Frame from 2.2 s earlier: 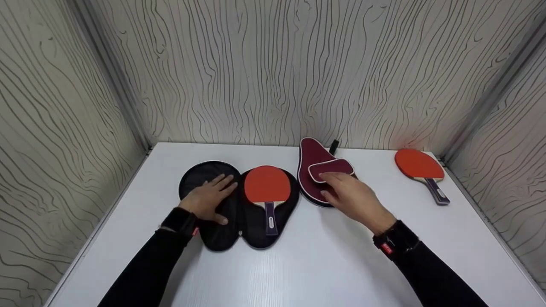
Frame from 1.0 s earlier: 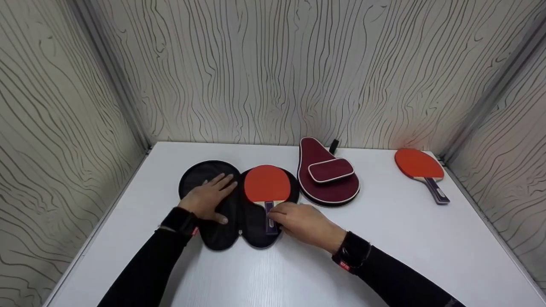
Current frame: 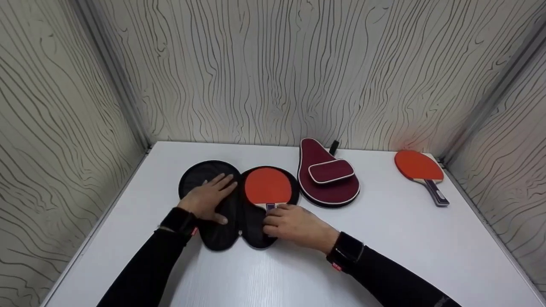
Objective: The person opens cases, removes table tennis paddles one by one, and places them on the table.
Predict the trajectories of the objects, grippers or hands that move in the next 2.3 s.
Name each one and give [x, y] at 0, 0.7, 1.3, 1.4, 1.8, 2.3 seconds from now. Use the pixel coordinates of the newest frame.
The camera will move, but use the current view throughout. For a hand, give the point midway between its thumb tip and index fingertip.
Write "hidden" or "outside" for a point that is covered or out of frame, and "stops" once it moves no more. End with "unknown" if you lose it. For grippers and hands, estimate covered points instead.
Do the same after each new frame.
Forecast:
red table tennis paddle: [269, 191] [270, 184] [273, 177] [273, 177] [279, 172] hidden
right hand: [277, 236] [279, 217] [287, 197] [289, 196] [298, 192] unknown

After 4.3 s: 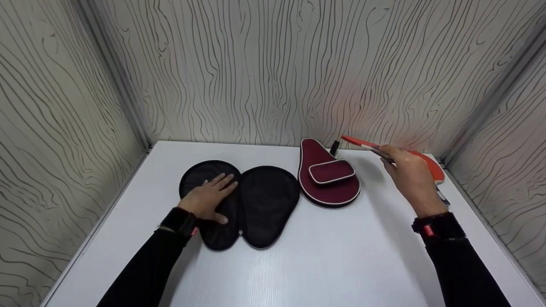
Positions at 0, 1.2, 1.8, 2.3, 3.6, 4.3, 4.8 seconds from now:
red table tennis paddle: [363, 144] [378, 160] [378, 159] [377, 164] [378, 168] stops
right hand: [388, 165] [400, 176] [390, 181] [383, 192] [381, 198] [334, 187] [308, 200]

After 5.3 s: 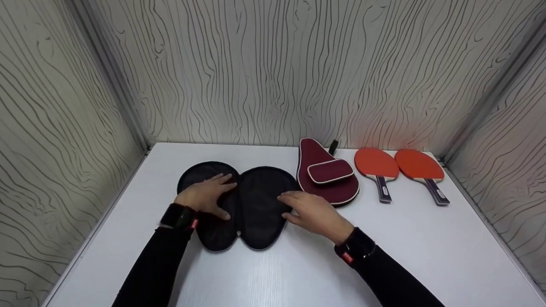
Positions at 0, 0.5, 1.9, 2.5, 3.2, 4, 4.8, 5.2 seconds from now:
black paddle case: [238, 206] [238, 206] [239, 202] [245, 202] [249, 211] [246, 218] [242, 211] [234, 196]
left hand: [240, 207] [232, 185] [203, 169] [222, 160] [251, 185] [255, 201] [274, 242] [262, 225]
right hand: [288, 214] [286, 230] [295, 228] [295, 230] [288, 236] [296, 226] [307, 215] [312, 207]

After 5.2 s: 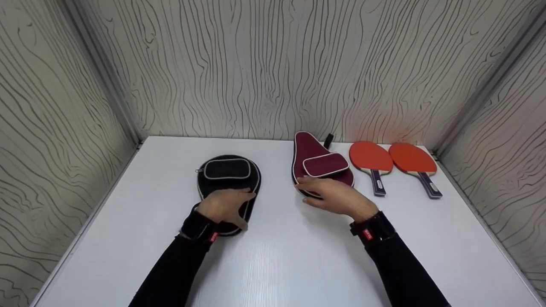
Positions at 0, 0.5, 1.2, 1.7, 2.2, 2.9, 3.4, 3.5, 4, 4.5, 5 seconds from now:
black paddle case: [229, 190] [214, 177] [190, 166] [175, 162] stops
maroon paddle case: [321, 168] [321, 168] [319, 169] [319, 169] [316, 170] [298, 177] [284, 186] [282, 187] [276, 192] [276, 192] [269, 189]
left hand: [258, 219] [241, 205] [211, 193] [193, 189] [193, 188] [241, 181] [272, 193] [276, 196] [281, 200] [282, 201] [276, 198]
right hand: [308, 200] [327, 179] [337, 177] [337, 178] [336, 179] [323, 186] [309, 194] [307, 196] [303, 197] [321, 212] [315, 209]

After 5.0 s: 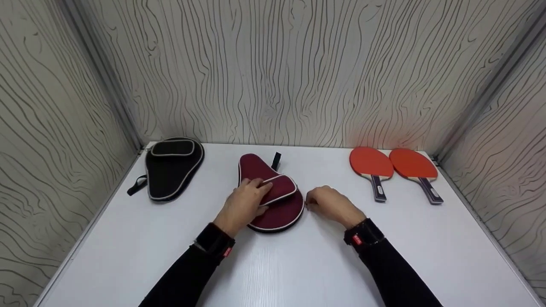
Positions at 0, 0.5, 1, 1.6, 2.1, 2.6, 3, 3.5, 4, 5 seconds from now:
left hand: [276, 203] [269, 198] [270, 198] [282, 206] [288, 210] [269, 209] [268, 206] [265, 204] stops
right hand: [315, 215] [305, 223] [300, 229] [320, 211] [328, 204] [327, 204] [328, 204] [325, 204] [318, 210] [310, 220]

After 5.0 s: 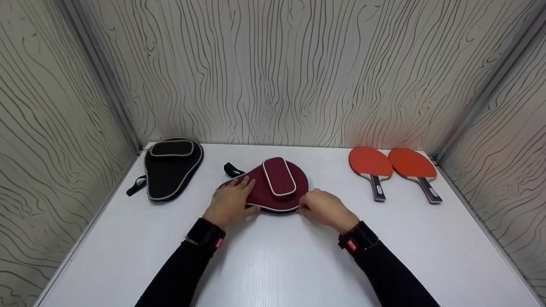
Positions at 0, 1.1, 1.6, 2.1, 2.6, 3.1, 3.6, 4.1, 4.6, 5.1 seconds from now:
maroon paddle case: [268, 186] [287, 213] [286, 213] [279, 208] [272, 202] [265, 197] [254, 190] [251, 190] [249, 196] [249, 198]
left hand: [263, 202] [296, 246] [299, 248] [296, 240] [292, 232] [288, 225] [280, 214] [280, 213] [281, 216] [275, 213]
right hand: [310, 220] [329, 202] [327, 202] [322, 204] [313, 210] [304, 216] [297, 224] [300, 223] [310, 211] [312, 212]

